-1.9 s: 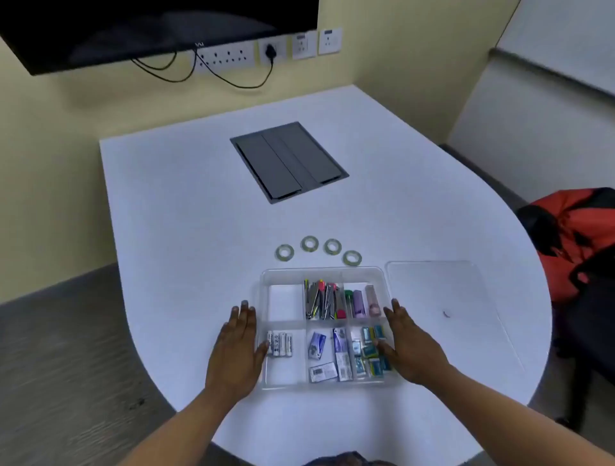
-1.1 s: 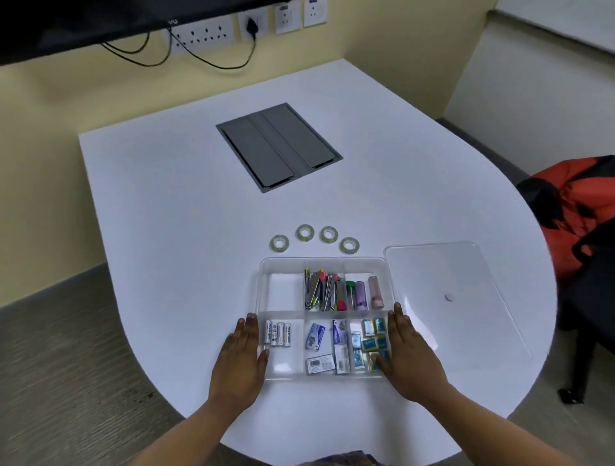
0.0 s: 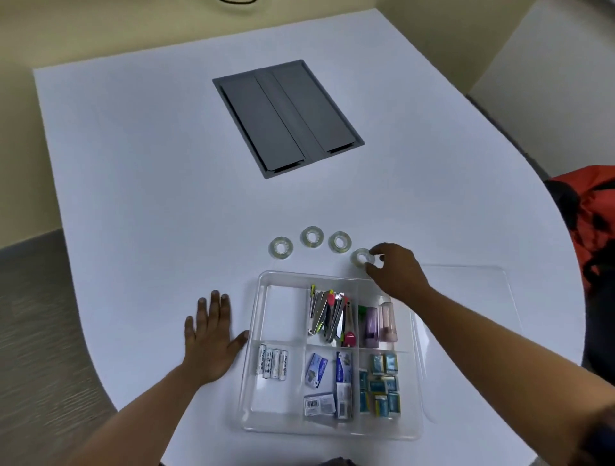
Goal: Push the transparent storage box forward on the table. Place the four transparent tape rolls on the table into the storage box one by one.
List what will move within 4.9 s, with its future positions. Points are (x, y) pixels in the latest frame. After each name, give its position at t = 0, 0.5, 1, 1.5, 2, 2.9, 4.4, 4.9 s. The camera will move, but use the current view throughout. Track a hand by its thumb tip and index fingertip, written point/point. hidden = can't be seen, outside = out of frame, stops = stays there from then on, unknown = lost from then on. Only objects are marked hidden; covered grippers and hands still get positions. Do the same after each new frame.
transparent tape roll: (362, 258) (360, 258) (303, 280) (284, 323) stops
transparent tape roll: (340, 242) (340, 242) (340, 242) (340, 242) (340, 242) (317, 247) (293, 312) (293, 312)
left hand: (245, 328)/(219, 297) (246, 328)/(221, 298) (247, 338)/(222, 296) (249, 337)/(223, 295) (248, 338)/(222, 295) (248, 341)/(224, 295) (248, 270)/(237, 268) (288, 260)/(284, 237)
right hand: (365, 266)/(371, 254) (357, 268)/(370, 255) (303, 296)/(302, 282) (305, 322)/(297, 322) (290, 280)/(294, 275) (314, 260)/(316, 251) (325, 307)/(339, 268) (329, 304)/(337, 269)

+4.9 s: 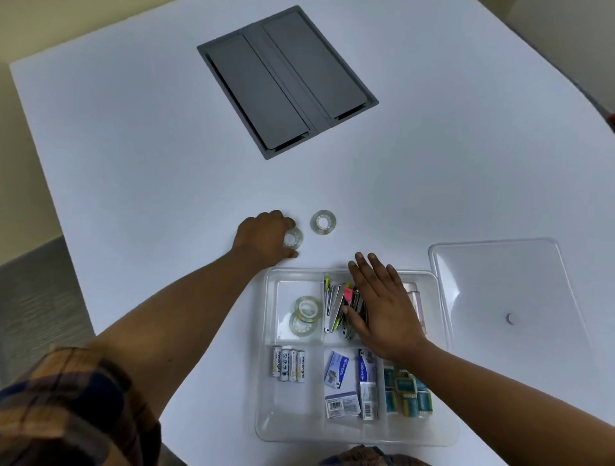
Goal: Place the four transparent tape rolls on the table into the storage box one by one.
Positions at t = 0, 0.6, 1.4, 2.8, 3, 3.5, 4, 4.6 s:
transparent tape roll: (292, 237) (291, 281) (295, 324) (289, 322) stops
transparent tape roll: (323, 222) (323, 222) (323, 222) (304, 265) (297, 303) (305, 316) hidden hidden
left hand: (298, 253)/(292, 226) (290, 301)/(294, 267) (304, 307)/(294, 283) (311, 283)/(298, 243) (301, 319)/(289, 275) (278, 325)/(242, 282) (257, 358)/(220, 323) (259, 361)/(222, 325)
right hand: (346, 301)/(353, 261) (347, 300)/(353, 260) (346, 300)/(352, 260) (345, 301)/(352, 262) (346, 303)/(352, 265) (332, 343)/(322, 317) (308, 334)/(292, 306) (316, 325)/(296, 300)

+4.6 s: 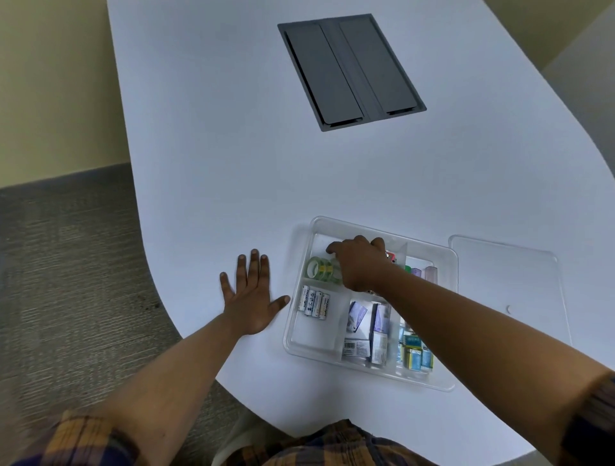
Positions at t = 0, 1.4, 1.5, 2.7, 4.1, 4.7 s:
right hand: (347, 271)/(331, 249) (331, 240)/(334, 237) (331, 241)/(337, 241) (347, 261)/(344, 256) (340, 270)/(340, 259) (344, 261)/(345, 249)

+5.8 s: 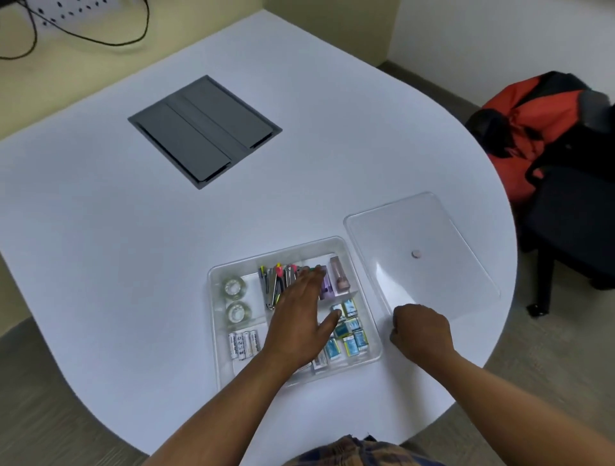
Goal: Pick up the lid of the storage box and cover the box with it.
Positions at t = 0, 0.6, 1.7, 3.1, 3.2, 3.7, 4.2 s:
transparent plastic box lid: (417, 255) (400, 207) (395, 199) (294, 294) (294, 296) (297, 302) (295, 291)
left hand: (339, 306)/(322, 265) (322, 276)/(299, 236) (300, 291)/(274, 252) (222, 328)/(211, 318) (225, 331)/(208, 317) (231, 336)/(213, 308) (234, 333)/(218, 309)
right hand: (403, 332)/(403, 332) (432, 252)/(416, 242) (394, 253)/(397, 250) (346, 283)/(358, 258) (348, 287)/(354, 267) (353, 297)/(365, 270) (354, 292)/(361, 259)

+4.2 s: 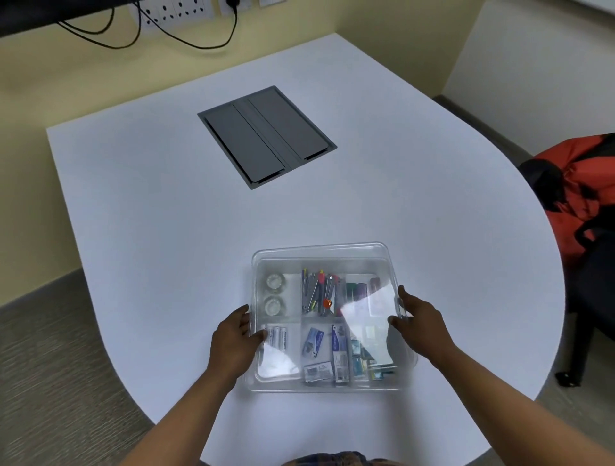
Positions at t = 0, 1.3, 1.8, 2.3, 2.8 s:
left hand: (266, 334)/(254, 308) (260, 392)/(261, 304) (268, 344)/(263, 272) (262, 312)/(260, 242) (261, 312)/(260, 242)
right hand: (389, 319)/(400, 287) (385, 392)/(386, 300) (377, 327)/(379, 252) (379, 311)/(384, 239) (379, 311)/(382, 239)

